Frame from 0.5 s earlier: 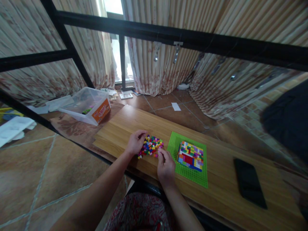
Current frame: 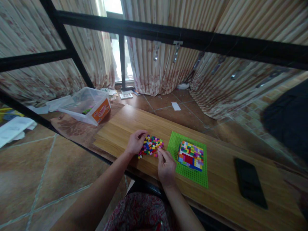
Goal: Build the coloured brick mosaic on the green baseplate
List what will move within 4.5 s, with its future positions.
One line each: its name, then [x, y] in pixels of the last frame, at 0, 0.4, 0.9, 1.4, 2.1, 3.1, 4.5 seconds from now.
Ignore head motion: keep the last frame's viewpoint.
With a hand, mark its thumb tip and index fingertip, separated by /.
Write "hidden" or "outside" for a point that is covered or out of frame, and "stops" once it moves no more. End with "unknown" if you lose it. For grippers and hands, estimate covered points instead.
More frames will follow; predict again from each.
small pale brick: hidden [156, 151] [167, 158] [200, 163] [197, 158] [198, 158] hidden
right hand: [161, 153]/[156, 150] [158, 152]/[153, 151] [168, 157]/[167, 156] [201, 167]/[199, 164] [199, 160]/[196, 159] [198, 158]/[199, 159] unknown

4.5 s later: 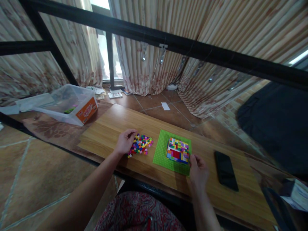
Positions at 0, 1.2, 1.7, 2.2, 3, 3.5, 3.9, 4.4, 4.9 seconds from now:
small pink brick: hidden hidden hidden [149, 150] [186, 159] [184, 154] stops

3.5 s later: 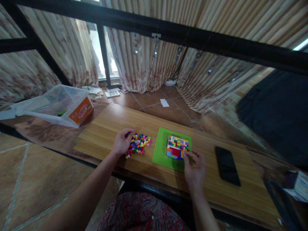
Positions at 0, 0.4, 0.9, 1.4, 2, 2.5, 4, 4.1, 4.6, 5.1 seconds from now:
small white brick: hidden hidden hidden hidden hidden hidden [140, 154] [140, 153] [162, 153] [182, 151]
right hand: [186, 155]/[185, 153] [186, 154]/[185, 154] [188, 154]/[187, 154] [185, 151]/[187, 150] [185, 151]/[186, 149] [170, 157]/[169, 154] [142, 155]/[139, 155] [142, 154]/[139, 154] [164, 155]/[161, 154] [185, 151]/[182, 150]

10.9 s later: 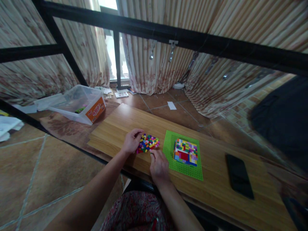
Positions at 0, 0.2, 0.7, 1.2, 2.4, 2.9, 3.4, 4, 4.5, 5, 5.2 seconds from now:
small yellow brick: hidden hidden hidden [150, 151] [190, 153] [192, 154] hidden hidden hidden hidden hidden
right hand: [153, 154]/[149, 152] [153, 154]/[148, 152] [150, 155]/[147, 152] [152, 156]/[149, 151] [193, 155]/[191, 154] [194, 156]/[192, 154] [195, 155]/[194, 154] [192, 152]/[193, 153] [193, 153]/[192, 153] [161, 159]/[158, 159] [150, 157]/[148, 155]

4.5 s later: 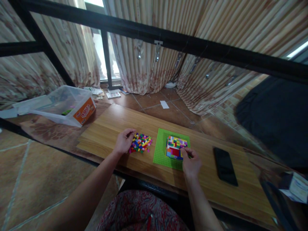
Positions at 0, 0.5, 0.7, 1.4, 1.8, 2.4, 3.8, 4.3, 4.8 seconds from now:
small green brick: [142, 152] [142, 152] [142, 153] [152, 157] [175, 156] [180, 147] hidden hidden hidden
right hand: [184, 149]/[183, 149] [153, 157]/[150, 157] [143, 156]/[141, 154] [153, 159]/[150, 158] [177, 158]/[175, 156] [181, 148]/[180, 148] unknown

